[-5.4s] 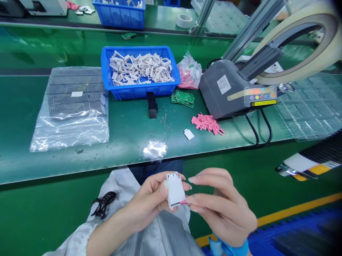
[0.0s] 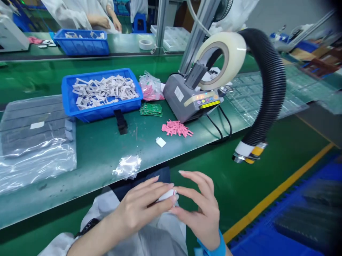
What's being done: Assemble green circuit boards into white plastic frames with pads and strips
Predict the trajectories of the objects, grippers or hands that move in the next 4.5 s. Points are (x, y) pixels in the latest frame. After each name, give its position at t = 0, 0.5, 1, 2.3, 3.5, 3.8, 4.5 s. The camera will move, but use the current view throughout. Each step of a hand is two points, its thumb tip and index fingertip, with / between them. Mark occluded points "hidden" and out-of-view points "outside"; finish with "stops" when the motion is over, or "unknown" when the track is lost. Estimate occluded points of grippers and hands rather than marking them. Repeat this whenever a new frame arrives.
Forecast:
white plastic frame with display and white backing: (168, 197) hidden hidden (152, 172) (147, 174) (147, 181) (127, 180)
right hand: (172, 205)/(175, 190) (217, 218)/(205, 208) (212, 139)/(211, 134) (163, 175)/(158, 174) (151, 179)/(155, 173) (142, 179)/(144, 164) (134, 188)/(115, 193)

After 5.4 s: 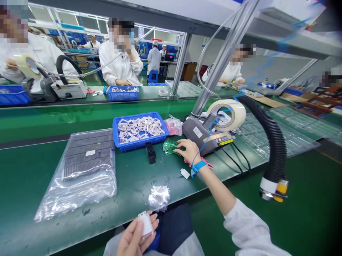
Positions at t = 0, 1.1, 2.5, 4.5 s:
green circuit board: (169, 147) (146, 205) (148, 197) (108, 117)
left hand: (142, 216)/(148, 212) (163, 218)/(165, 199) (157, 199)/(159, 189) (112, 113)/(104, 105)
right hand: (173, 147)/(177, 147) (160, 215)/(169, 208) (156, 223)/(158, 214) unknown

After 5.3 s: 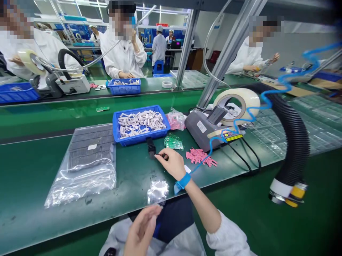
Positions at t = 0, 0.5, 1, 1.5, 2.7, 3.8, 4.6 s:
dark glass display panel: (164, 156) (175, 233) (169, 214) (164, 218) (161, 232) (158, 235) (163, 233)
left hand: (154, 214)/(157, 206) (176, 248)/(185, 238) (171, 217)/(165, 197) (169, 217)/(170, 198) (157, 227)/(168, 215) (151, 232)/(172, 233) (165, 240)/(167, 219)
right hand: (155, 156)/(158, 160) (174, 229)/(168, 234) (173, 212)/(164, 205) (176, 228)/(160, 210) (178, 239)/(167, 240) outside/(158, 222) (169, 216)/(167, 222)

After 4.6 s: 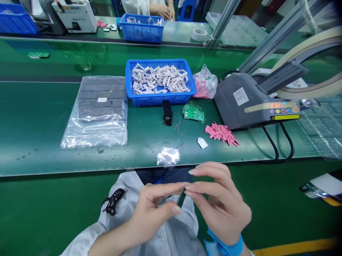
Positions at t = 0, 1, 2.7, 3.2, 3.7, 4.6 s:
dark glass display panel: (182, 198) (182, 192) (190, 137) (191, 138) (205, 158) (179, 197)
white plastic frame: hidden hidden hidden (158, 76) (191, 180) (177, 197)
left hand: (184, 205)/(186, 185) (185, 200)/(187, 182) (171, 89)/(164, 91) (164, 77)/(161, 76) (197, 184)/(189, 178) (167, 199)/(181, 189)
right hand: (190, 184)/(189, 189) (188, 183)/(185, 187) (194, 141)/(195, 136) (196, 141)/(196, 136) (208, 171)/(207, 154) (187, 209)/(181, 185)

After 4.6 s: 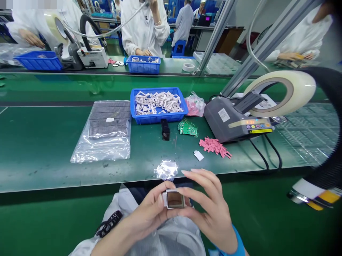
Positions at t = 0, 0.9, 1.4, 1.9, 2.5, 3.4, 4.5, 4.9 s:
dark glass display panel: (175, 199) (166, 185) (178, 194) (175, 203) (167, 210) hidden (276, 212) (264, 221)
white plastic frame: (174, 199) (166, 185) (178, 195) (175, 204) (167, 211) hidden (276, 213) (264, 221)
white backing pad: (198, 155) (198, 155) (186, 177) (179, 185) (176, 195) (175, 185) (280, 221) (273, 213)
left hand: (165, 198)/(177, 193) (159, 176)/(167, 171) (170, 189)/(184, 185) (164, 198)/(179, 196) (158, 203)/(173, 205) unknown
right hand: (181, 210)/(177, 190) (198, 157)/(201, 156) (189, 173)/(190, 173) (183, 181)/(186, 183) (172, 201)/(170, 188) (191, 186)/(184, 191) (288, 224)/(275, 215) (286, 217)/(269, 206)

